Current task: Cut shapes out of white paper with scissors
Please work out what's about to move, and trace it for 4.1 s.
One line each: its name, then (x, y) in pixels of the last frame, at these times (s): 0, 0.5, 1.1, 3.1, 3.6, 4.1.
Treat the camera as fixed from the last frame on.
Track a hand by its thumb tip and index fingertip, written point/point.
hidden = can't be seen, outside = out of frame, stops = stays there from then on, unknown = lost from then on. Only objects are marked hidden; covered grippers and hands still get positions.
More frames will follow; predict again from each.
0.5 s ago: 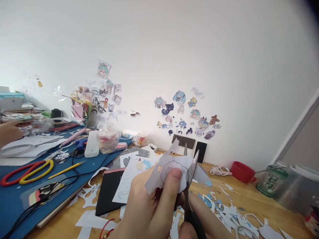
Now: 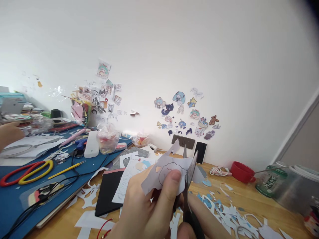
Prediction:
black-handled scissors: (186, 195) (187, 194) (183, 198) hidden hidden (180, 205)
left hand: (173, 170)/(173, 199) (176, 174)/(172, 206) (167, 172)/(164, 199) (160, 182)/(159, 210) (164, 182)/(161, 209) (161, 182)/(157, 210)
right hand: outside/(159, 218) (153, 233)/(161, 222) outside/(162, 227) unknown

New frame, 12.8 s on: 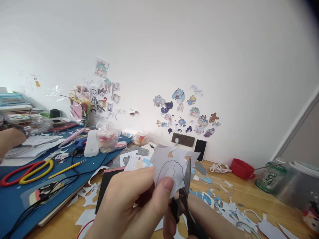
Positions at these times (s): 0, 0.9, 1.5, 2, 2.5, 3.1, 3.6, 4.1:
left hand: (167, 179)/(167, 217) (164, 177)/(170, 216) (167, 175)/(165, 211) (169, 180)/(155, 217) (163, 174)/(170, 213) (165, 172)/(164, 210) (164, 177)/(158, 218) (165, 177)/(170, 215)
right hand: (175, 236)/(170, 232) outside/(179, 236) (157, 232)/(166, 225) outside/(173, 229) outside outside/(177, 230) unknown

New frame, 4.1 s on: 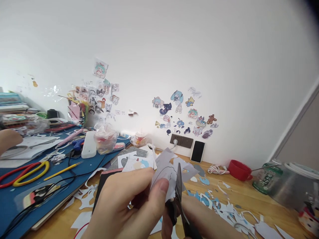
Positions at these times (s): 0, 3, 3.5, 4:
white paper with drawn outline: (168, 173) (176, 176) (175, 174) (173, 175)
black-handled scissors: (178, 204) hidden (186, 199) (183, 201)
left hand: (162, 177)/(166, 215) (171, 184)/(174, 226) (163, 176)/(163, 216) (167, 175)/(165, 201)

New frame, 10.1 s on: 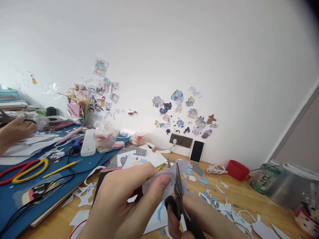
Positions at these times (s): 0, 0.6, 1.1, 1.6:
left hand: (165, 174)/(160, 198) (170, 177)/(172, 206) (169, 177)/(168, 206) (167, 178)/(163, 207)
right hand: outside/(179, 235) outside/(171, 228) (156, 238)/(163, 230) (162, 233)/(166, 232)

